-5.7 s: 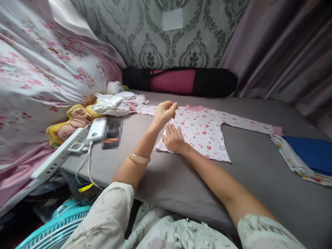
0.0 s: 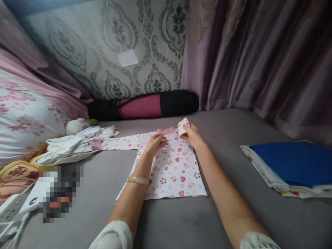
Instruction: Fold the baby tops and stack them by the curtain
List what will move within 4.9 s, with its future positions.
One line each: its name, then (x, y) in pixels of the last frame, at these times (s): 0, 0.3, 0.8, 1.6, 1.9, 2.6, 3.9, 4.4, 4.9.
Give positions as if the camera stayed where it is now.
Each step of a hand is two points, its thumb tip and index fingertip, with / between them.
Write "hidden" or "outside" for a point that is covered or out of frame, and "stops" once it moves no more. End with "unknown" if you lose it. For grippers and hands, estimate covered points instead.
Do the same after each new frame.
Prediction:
left hand: (165, 133)/(164, 135) (156, 132)/(161, 134) (158, 138)/(155, 139) (148, 134)/(149, 132) (144, 136)/(142, 132) (146, 138)/(147, 135) (174, 137)/(170, 132) (164, 139)/(159, 133) (154, 139)/(151, 134)
right hand: (183, 126)/(183, 124) (170, 129)/(168, 128) (192, 118)/(182, 124) (182, 137)/(183, 130) (181, 138)/(184, 131) (176, 134)/(180, 128) stops

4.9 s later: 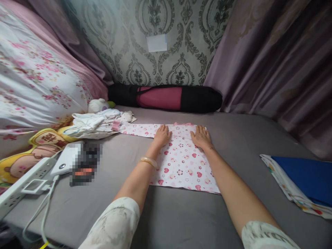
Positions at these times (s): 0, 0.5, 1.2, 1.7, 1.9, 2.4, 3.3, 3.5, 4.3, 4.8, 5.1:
pink patterned baby top: (182, 154) (182, 154) (182, 154) (179, 153) (178, 153) (179, 152) (176, 149) (175, 151) (180, 154) stops
left hand: (170, 132)/(167, 127) (145, 127)/(142, 125) (127, 130)/(119, 128) unknown

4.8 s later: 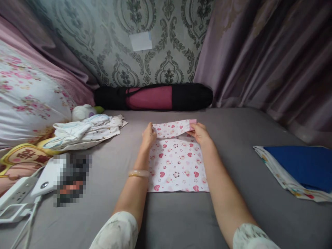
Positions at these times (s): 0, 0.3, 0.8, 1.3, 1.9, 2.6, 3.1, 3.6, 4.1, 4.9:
left hand: (152, 131)/(153, 123) (156, 135)/(156, 125) (158, 131)/(159, 123) (169, 133)/(167, 127) (165, 131)/(159, 126) (167, 131)/(161, 125) (166, 133)/(161, 126) (155, 153)/(155, 141) (152, 167)/(153, 154) (152, 166)/(153, 154)
right hand: (189, 126)/(190, 124) (195, 127)/(194, 125) (196, 127)/(196, 123) (172, 136)/(170, 129) (184, 132)/(190, 126) (188, 129)/(191, 123) (188, 130)/(191, 125) (180, 129)/(182, 124) (170, 130)/(172, 123) (155, 130)/(158, 124)

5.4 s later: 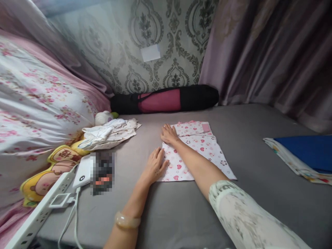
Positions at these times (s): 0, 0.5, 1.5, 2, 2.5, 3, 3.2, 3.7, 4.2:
pink patterned baby top: (190, 149) (190, 149) (192, 151) (190, 142) (188, 136) (187, 133) stops
left hand: (167, 161)/(164, 151) (163, 161)/(158, 164) (166, 178)/(164, 168) (161, 149)/(161, 149) (161, 129)/(163, 131) (162, 124)/(164, 125) (163, 124)/(164, 124) (164, 124)/(164, 126) (166, 132)/(163, 140)
right hand: (161, 132)/(162, 126) (212, 142)/(209, 141) (235, 178)/(224, 172) (227, 147)/(224, 147) (214, 127)/(212, 129) (209, 122)/(210, 124) (208, 122)/(210, 124) (208, 123)/(211, 126) (209, 127)/(212, 134)

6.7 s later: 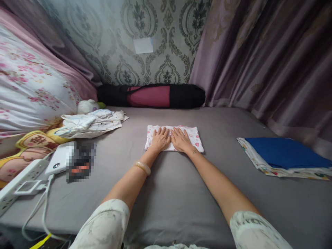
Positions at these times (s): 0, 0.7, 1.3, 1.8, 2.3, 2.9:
left hand: (170, 136)/(169, 130) (161, 135)/(158, 129) (157, 138)/(154, 131) (172, 139)/(167, 133) (167, 134)/(164, 127) (161, 133)/(156, 129)
right hand: (172, 137)/(171, 130) (187, 136)/(189, 129) (190, 136)/(191, 130) (175, 138)/(178, 131) (183, 135)/(185, 127) (186, 134)/(189, 128)

